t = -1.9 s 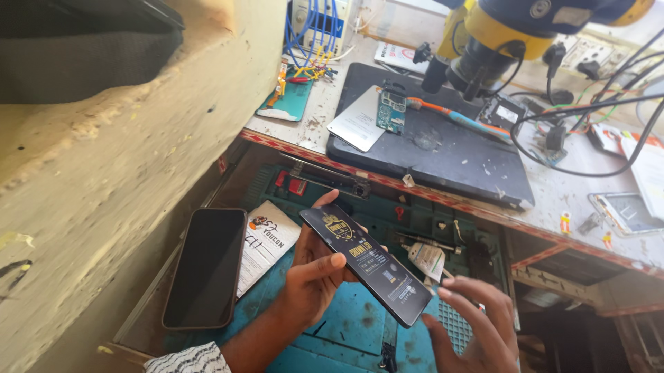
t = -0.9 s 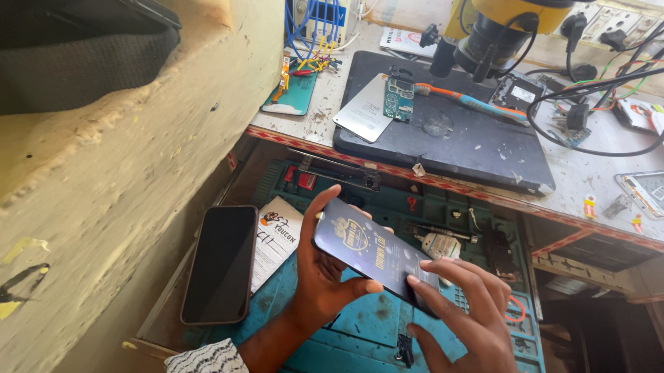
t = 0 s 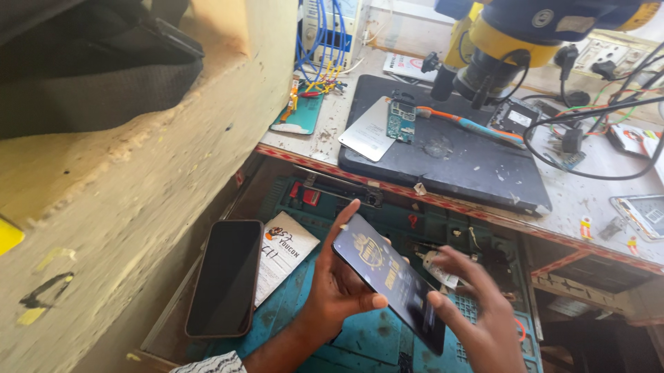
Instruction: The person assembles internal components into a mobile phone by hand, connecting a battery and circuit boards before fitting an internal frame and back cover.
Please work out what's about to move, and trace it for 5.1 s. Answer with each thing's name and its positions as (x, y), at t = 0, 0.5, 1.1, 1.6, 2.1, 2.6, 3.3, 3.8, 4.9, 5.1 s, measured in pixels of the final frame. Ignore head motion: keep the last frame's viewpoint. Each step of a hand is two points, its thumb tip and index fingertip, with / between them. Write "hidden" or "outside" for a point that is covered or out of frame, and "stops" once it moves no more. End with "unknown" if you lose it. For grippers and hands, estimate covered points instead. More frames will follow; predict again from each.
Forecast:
backless phone with gold-printed screen film: (388, 278) (391, 284) (390, 285) (404, 295) (398, 297) (388, 289) (389, 287) (389, 291) stops
left hand: (387, 299)/(352, 205) (382, 273)/(378, 256) (397, 280)/(392, 265) (413, 304)/(413, 287) (407, 303)/(403, 289) (402, 290)/(399, 277) (403, 292)/(395, 282) (403, 294)/(394, 285) stops
right hand: (435, 297)/(447, 254) (411, 309)/(415, 299) (408, 304)/(416, 294) (413, 309)/(433, 269) (405, 304)/(434, 256) (383, 314)/(405, 253) (393, 305)/(415, 256) (397, 305)/(415, 253) (387, 325)/(395, 270) (400, 310)/(411, 262)

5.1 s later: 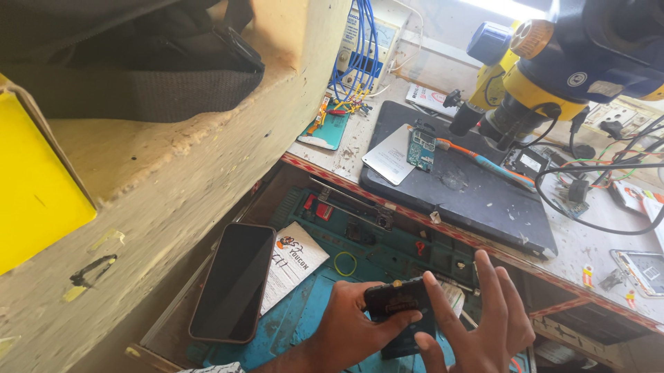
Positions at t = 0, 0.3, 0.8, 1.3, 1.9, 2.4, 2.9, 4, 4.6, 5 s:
backless phone with gold-printed screen film: (402, 314) (398, 313) (400, 309) (396, 303) (399, 304) (399, 304) (399, 304) (395, 298) (388, 291) (388, 301)
left hand: (417, 319)/(408, 307) (412, 313)/(408, 300) (413, 309)/(406, 300) (406, 301)/(401, 292) (409, 300)/(403, 290) (411, 301)/(402, 293) (408, 300)/(404, 289) (404, 290)/(397, 285) (393, 273)/(388, 274) (381, 271)/(375, 266)
right hand: (420, 332)/(431, 285) (450, 311)/(450, 275) (434, 321)/(425, 283) (442, 335)/(431, 313) (462, 299)/(470, 280) (459, 310)/(436, 253) (460, 325)/(450, 289) (443, 361)/(447, 359) outside/(448, 361) outside/(463, 335)

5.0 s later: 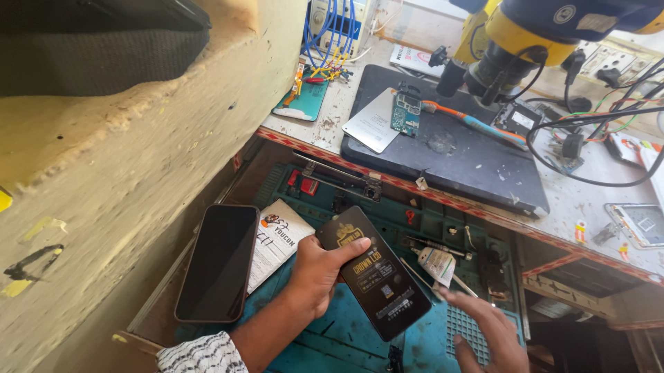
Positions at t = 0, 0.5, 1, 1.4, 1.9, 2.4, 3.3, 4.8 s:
backless phone with gold-printed screen film: (371, 271) (365, 266) (354, 259) (361, 268) (434, 282) (448, 298) (437, 333) (410, 336)
left hand: (363, 242)/(358, 237) (355, 236)/(350, 235) (341, 232)/(338, 229) (366, 242)/(363, 234) (432, 299)/(424, 291) (443, 316)/(436, 306) (385, 329)/(374, 319) (368, 347)/(355, 341)
right hand: (462, 339)/(452, 299) (403, 330)/(425, 284) (381, 329)/(388, 308) (448, 320)/(477, 300) (443, 339)/(485, 295) (462, 317)/(495, 282) (474, 350)/(504, 320) (374, 357)/(371, 335)

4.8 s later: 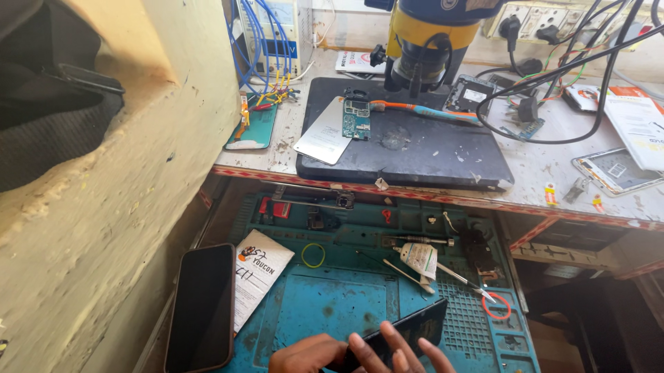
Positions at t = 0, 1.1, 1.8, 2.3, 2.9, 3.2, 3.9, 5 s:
backless phone with gold-printed screen film: (399, 340) (405, 338) (398, 337) (397, 339) (384, 334) (392, 334) (433, 370) (365, 297)
left hand: (360, 361)/(348, 358) outside/(366, 362) (370, 368)/(360, 352) (366, 366)/(355, 354) (349, 363)/(342, 350) (355, 361)/(349, 346) outside (354, 305)/(345, 280)
right hand: (375, 368)/(369, 347) (388, 368)/(394, 339) (402, 349)/(391, 322) (461, 316)/(461, 277) (439, 332)/(445, 288) (432, 343)/(446, 296) (452, 352)/(481, 322) (438, 327)/(439, 296)

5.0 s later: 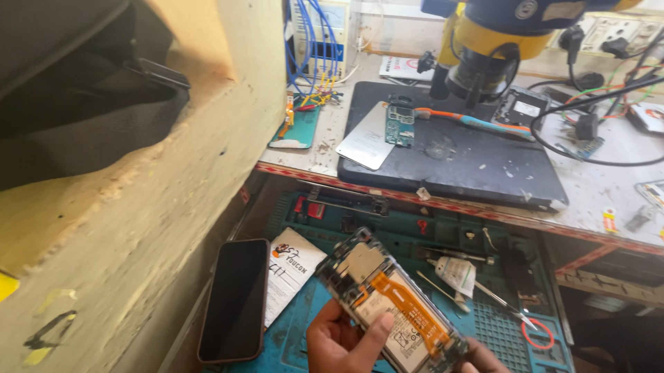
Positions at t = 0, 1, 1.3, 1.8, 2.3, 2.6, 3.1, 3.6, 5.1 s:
backless phone with gold-printed screen film: (392, 306) outside outside outside outside outside outside outside outside
left hand: (384, 314)/(375, 287) outside outside outside unknown
right hand: (467, 343)/(468, 311) outside/(476, 316) outside/(495, 322) outside/(499, 332) outside/(481, 362) outside outside/(499, 331) outside/(510, 336) outside/(492, 309)

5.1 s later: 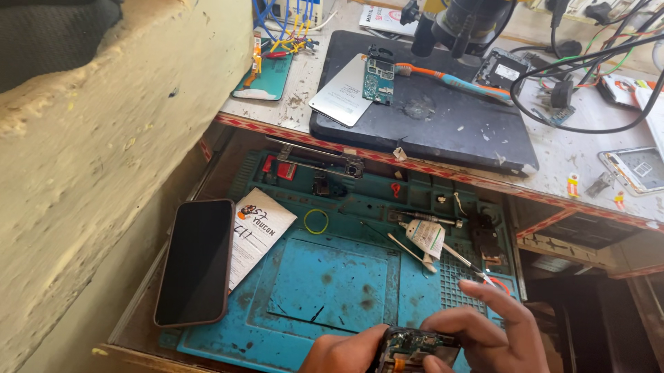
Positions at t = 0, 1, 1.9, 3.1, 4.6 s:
backless phone with gold-printed screen film: (415, 356) (374, 264) (373, 269) (371, 271) (377, 264)
left hand: (394, 359)/(395, 338) (381, 224)/(384, 222) (379, 234)/(384, 230) (372, 225)/(379, 228) (377, 223)/(379, 210)
right hand: (430, 351)/(468, 283) (386, 214)/(405, 182) (389, 219)/(402, 184) (384, 222)/(388, 203) (389, 220)/(392, 195)

